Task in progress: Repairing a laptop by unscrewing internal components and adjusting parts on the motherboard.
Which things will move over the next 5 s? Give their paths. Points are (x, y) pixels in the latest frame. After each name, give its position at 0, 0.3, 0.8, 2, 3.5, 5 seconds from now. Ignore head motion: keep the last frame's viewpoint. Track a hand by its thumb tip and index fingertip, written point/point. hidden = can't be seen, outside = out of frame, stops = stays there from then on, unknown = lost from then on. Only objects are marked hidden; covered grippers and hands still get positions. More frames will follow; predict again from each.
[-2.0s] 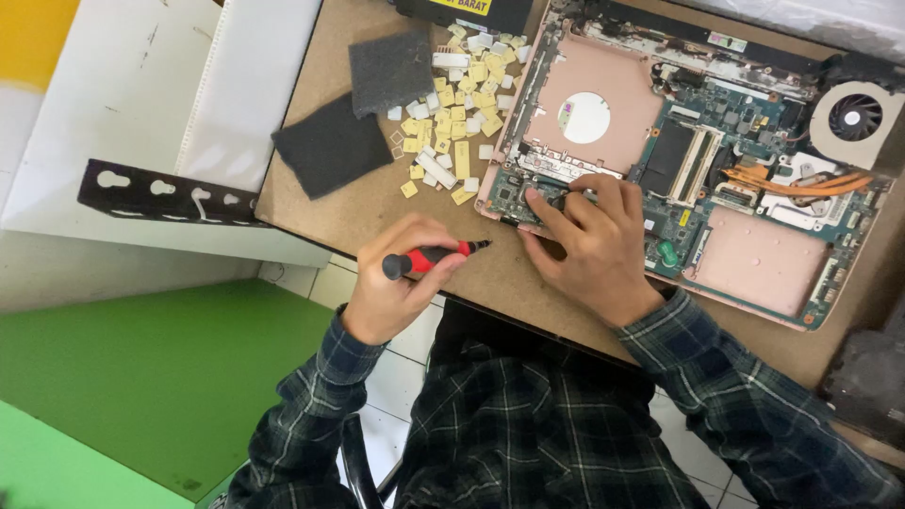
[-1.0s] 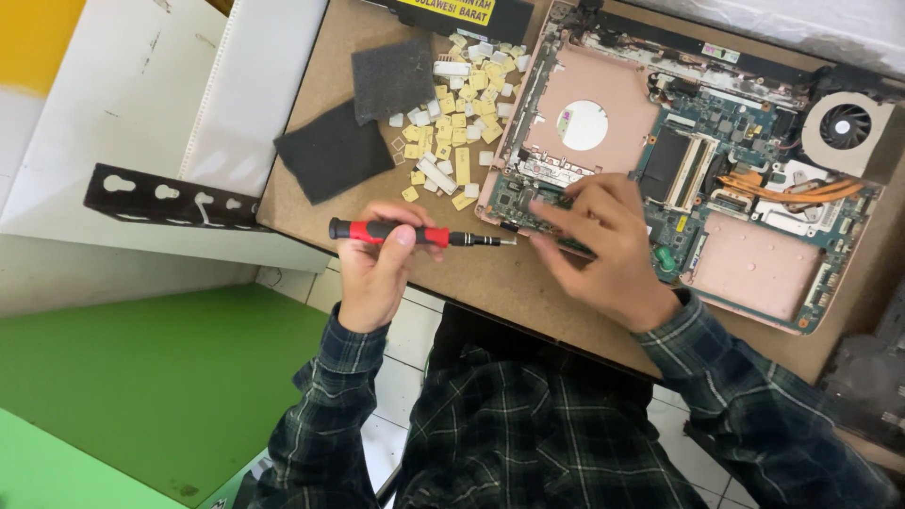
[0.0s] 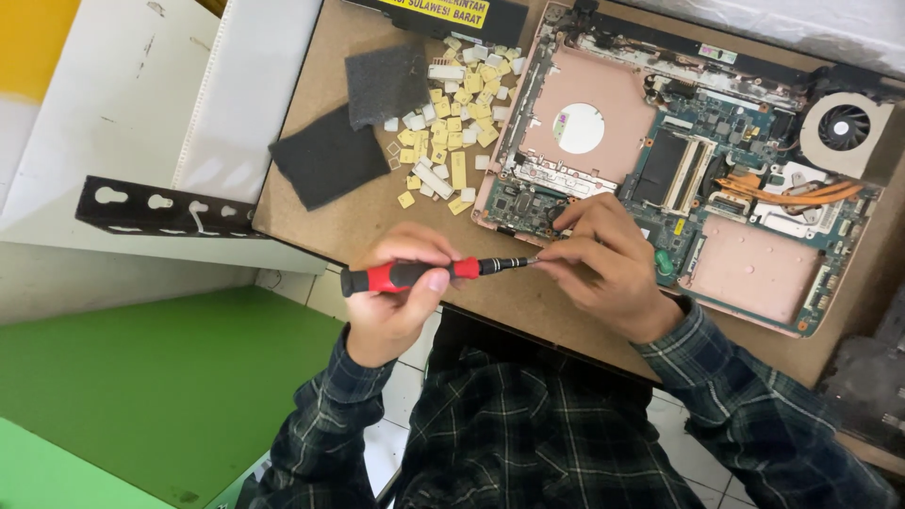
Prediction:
red and black screwdriver: (433, 273) (427, 274) (427, 268) (427, 259) (423, 154) (418, 156)
left hand: (445, 271)/(440, 260) (446, 272)/(441, 261) (440, 263)/(442, 255) (444, 254)/(442, 246) (423, 156)/(415, 137) (427, 155)/(412, 140)
right hand: (536, 253)/(542, 255) (536, 249)/(544, 255) (534, 250)/(541, 256) (530, 253)/(538, 256) (525, 238)/(525, 211) (533, 248)/(518, 213)

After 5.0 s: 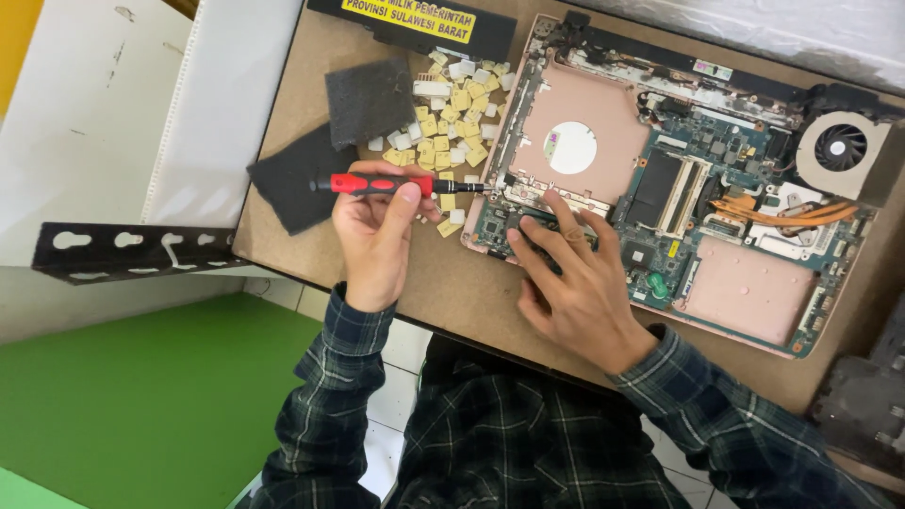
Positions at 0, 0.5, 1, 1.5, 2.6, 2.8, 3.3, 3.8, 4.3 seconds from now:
red and black screwdriver: (403, 185) (404, 187) (403, 189) (403, 189) (410, 191) (412, 190) (426, 195) (417, 196) (417, 192)
left hand: (413, 185)/(396, 168) (413, 188)/(397, 171) (413, 190)/(396, 173) (415, 189)/(397, 174) (422, 191)/(404, 176) (423, 193)/(407, 179) (442, 196)/(426, 182) (432, 194)/(415, 183) (431, 192)/(415, 178)
right hand: (526, 276)/(509, 240) (529, 272)/(513, 238) (529, 242)/(527, 218) (540, 237)/(523, 217) (542, 242)/(527, 220) (541, 240)/(524, 218) (527, 245)/(525, 216) (515, 242)/(523, 213) (517, 239)/(525, 210)

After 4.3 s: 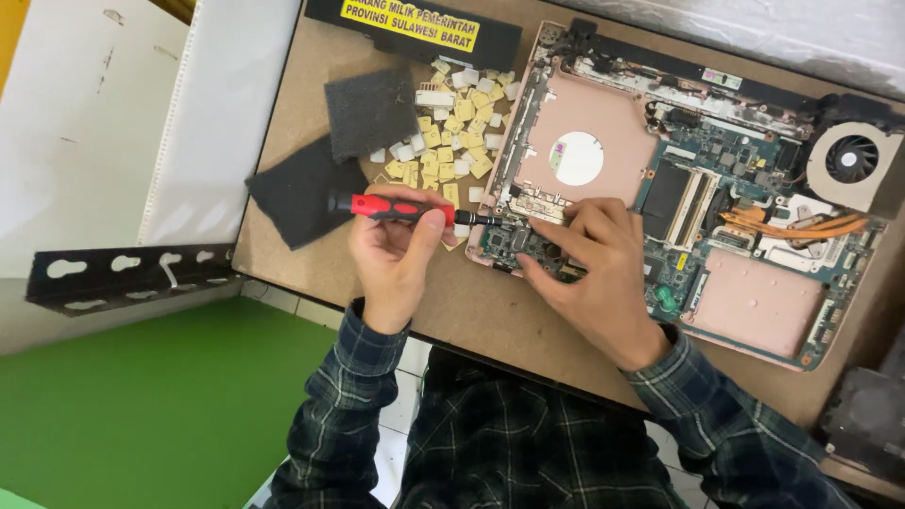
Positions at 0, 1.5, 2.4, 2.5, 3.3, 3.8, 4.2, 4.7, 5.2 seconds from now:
left hand: (437, 212)/(420, 197) (454, 218)/(436, 205) stops
right hand: (524, 256)/(532, 226) (529, 256)/(544, 234) (541, 234)/(533, 222) (535, 232)/(529, 225) (539, 233)/(531, 230) (539, 236)/(533, 228) (544, 234)/(538, 224) (544, 230)/(537, 225) (540, 227)/(532, 225)

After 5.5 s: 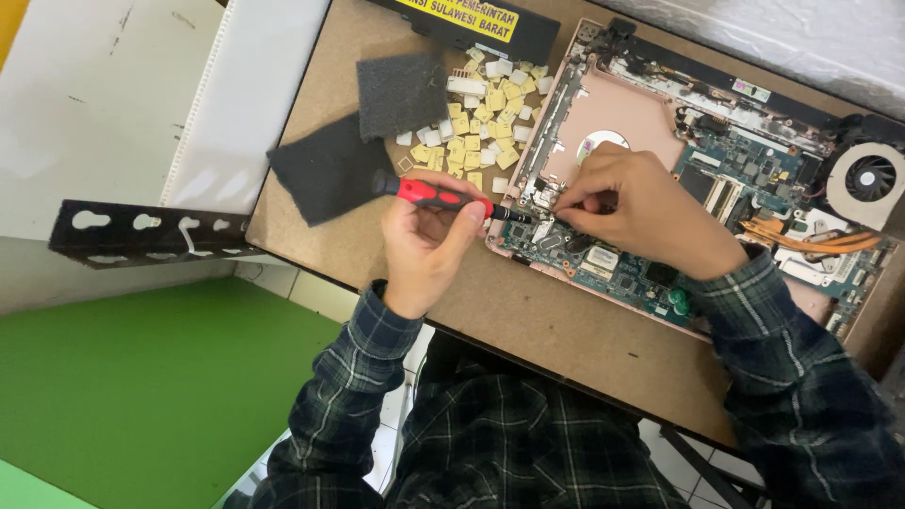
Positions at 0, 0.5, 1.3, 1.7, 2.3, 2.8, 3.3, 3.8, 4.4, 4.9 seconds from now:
red and black screwdriver: (458, 201) (459, 201) (466, 204) (465, 205) (460, 205) (462, 204) (467, 209) (464, 212) (465, 220) (461, 222)
left hand: (482, 204)/(465, 188) (482, 204)/(465, 188) (498, 209)/(481, 193) (498, 207)/(480, 193) (497, 204)/(475, 193) (495, 204)/(476, 196) (495, 208)/(475, 201) (490, 212)/(471, 201) (500, 220)/(480, 212) (497, 220)/(479, 213)
right hand: (565, 220)/(558, 217) (574, 238)/(566, 233) (584, 239)/(563, 237) (580, 234)/(569, 235) (577, 233)/(574, 232) (574, 237)/(574, 232) (570, 234)/(568, 233) stops

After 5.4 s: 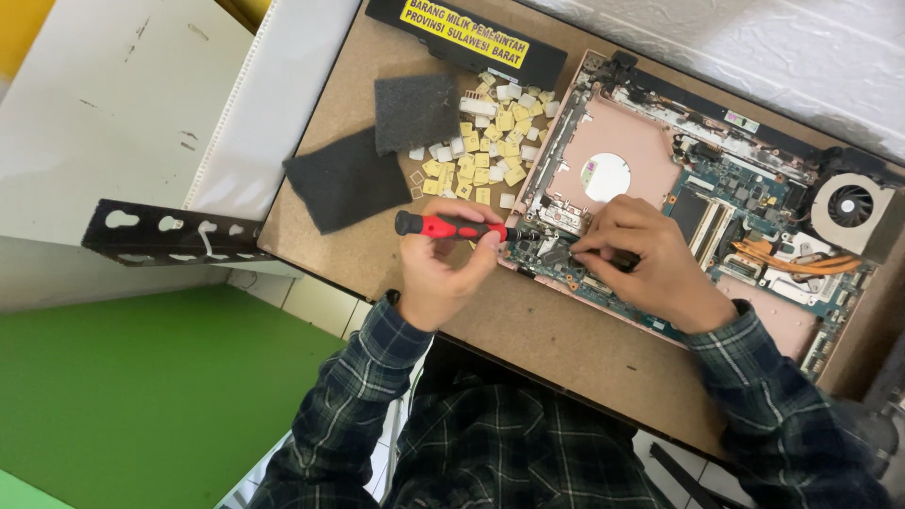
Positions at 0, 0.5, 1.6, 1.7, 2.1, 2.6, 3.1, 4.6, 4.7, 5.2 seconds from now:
right hand: (578, 254)/(574, 254) (575, 248)/(569, 245) (562, 240)/(556, 237) (565, 240)/(558, 233) (571, 243)/(563, 239) (563, 254)/(559, 248) stops

